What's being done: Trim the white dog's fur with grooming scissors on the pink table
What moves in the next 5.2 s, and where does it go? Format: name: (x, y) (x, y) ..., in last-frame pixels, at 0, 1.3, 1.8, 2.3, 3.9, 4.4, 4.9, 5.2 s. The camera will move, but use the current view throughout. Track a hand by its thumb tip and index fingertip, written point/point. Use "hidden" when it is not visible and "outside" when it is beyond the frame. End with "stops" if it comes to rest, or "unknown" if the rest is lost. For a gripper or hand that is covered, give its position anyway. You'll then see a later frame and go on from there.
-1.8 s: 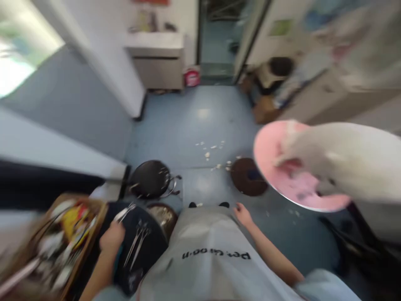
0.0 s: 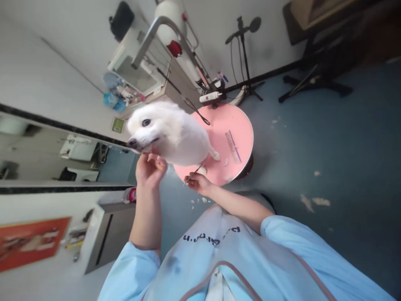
silver grooming scissors: (195, 171) (201, 162) (204, 163) (206, 163) (213, 155) (210, 150) (210, 144) (210, 143)
left hand: (148, 149)/(153, 146) (143, 149)/(136, 151) (141, 147)/(138, 148) (141, 147)/(140, 150) (149, 138)/(152, 140) (151, 138)/(152, 140) (154, 136)/(153, 137) (155, 136)/(154, 136)
right hand: (188, 173)/(191, 173) (198, 165)/(196, 167) (199, 167)/(198, 167) (201, 172)/(202, 168) (210, 169)/(207, 161) (211, 163)/(206, 151) (213, 159)/(211, 152) (214, 156)/(210, 149)

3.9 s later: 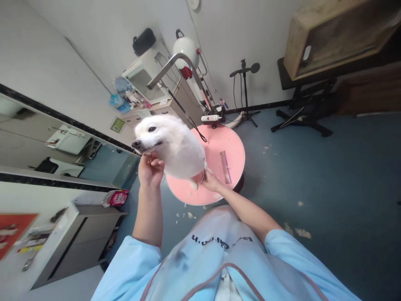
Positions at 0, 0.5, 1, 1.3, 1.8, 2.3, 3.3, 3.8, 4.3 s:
silver grooming scissors: (204, 171) (203, 166) (204, 160) (204, 159) (203, 159) (196, 172) (185, 180) stops
left hand: (148, 147)/(150, 150) (150, 148)/(150, 150) (152, 147)/(151, 148) (154, 147)/(153, 147) (153, 145)/(152, 147) (152, 143)/(152, 146) (150, 144)/(148, 146) (142, 142)/(139, 154) (140, 143)/(138, 153)
right hand: (200, 184)/(198, 176) (202, 178)/(199, 166) (204, 175)/(203, 168) (205, 172)/(203, 165) (202, 171)/(201, 163) (194, 181)/(195, 173) (174, 184)/(180, 181) (175, 185)/(178, 180) (177, 183)/(179, 179)

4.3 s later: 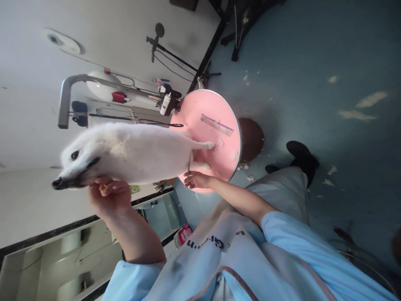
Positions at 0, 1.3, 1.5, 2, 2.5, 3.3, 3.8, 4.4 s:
silver grooming scissors: (189, 170) (191, 166) (191, 162) (191, 159) (191, 161) (192, 165) (195, 161) (193, 168)
left hand: (94, 179)/(98, 189) (97, 191)/(99, 197) (96, 191)/(99, 196) (94, 190)/(102, 197) (96, 191)/(105, 201) (101, 192)/(108, 202) (101, 192)/(107, 200) (94, 187)/(98, 191)
right hand: (186, 181)/(186, 177) (186, 173)/(187, 172) (188, 177)/(188, 171) (191, 171)/(191, 169) (187, 173)/(189, 172) (186, 177)/(188, 173) (196, 173)/(195, 165) (189, 176)/(190, 175)

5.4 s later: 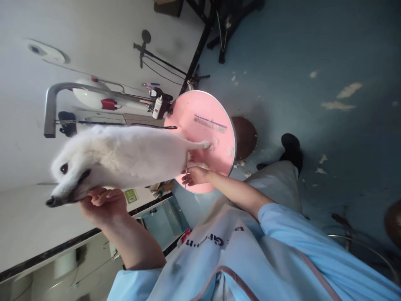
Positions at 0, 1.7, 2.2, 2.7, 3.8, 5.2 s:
silver grooming scissors: (187, 167) (187, 162) (183, 170) (186, 168) (195, 152) (184, 141)
left hand: (82, 192)/(89, 196) (85, 192)/(94, 199) (93, 188)/(100, 196) (103, 180)/(100, 187) (108, 175)/(111, 178) (108, 170)/(110, 172)
right hand: (185, 175)/(184, 175) (187, 180)/(187, 171) (178, 185)/(181, 177) (183, 180)/(186, 173) (200, 159)/(195, 153) (194, 150)/(190, 147)

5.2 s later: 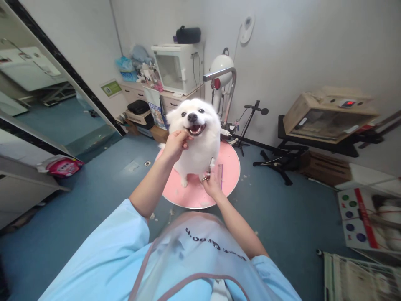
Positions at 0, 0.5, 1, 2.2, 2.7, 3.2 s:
silver grooming scissors: (209, 170) (204, 172) (199, 175) (207, 196) (217, 186) (206, 222)
purple metal comb: (220, 174) (220, 174) (220, 174) (220, 174) (220, 174) (195, 197)
left hand: (190, 134)/(189, 137) (193, 131)/(191, 135) (195, 129)/(191, 133) (201, 194)/(194, 198) (182, 186)/(184, 190) (187, 182)/(185, 181)

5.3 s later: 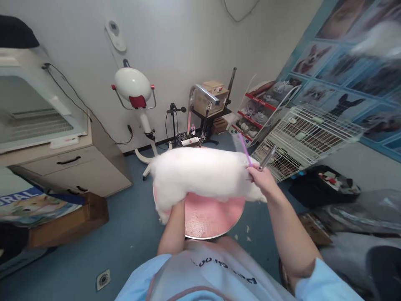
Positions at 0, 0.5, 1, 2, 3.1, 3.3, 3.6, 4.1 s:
silver grooming scissors: (266, 161) (260, 161) (228, 168) (238, 163) (239, 170) (251, 170) (253, 173) (258, 179)
white dog: hidden (190, 176) (169, 169) hidden (208, 174) (209, 173) (210, 174) (212, 175)
purple metal comb: (242, 148) (244, 156) (215, 152) (209, 146) (213, 159) (220, 149) (225, 156) (231, 160)
right hand: (245, 171)/(246, 174) (241, 169)/(243, 173) (198, 175)/(201, 176) (210, 173)/(211, 174) (220, 177)/(221, 178) (223, 176)/(223, 176) (227, 178)/(227, 179) (231, 181)/(231, 183)

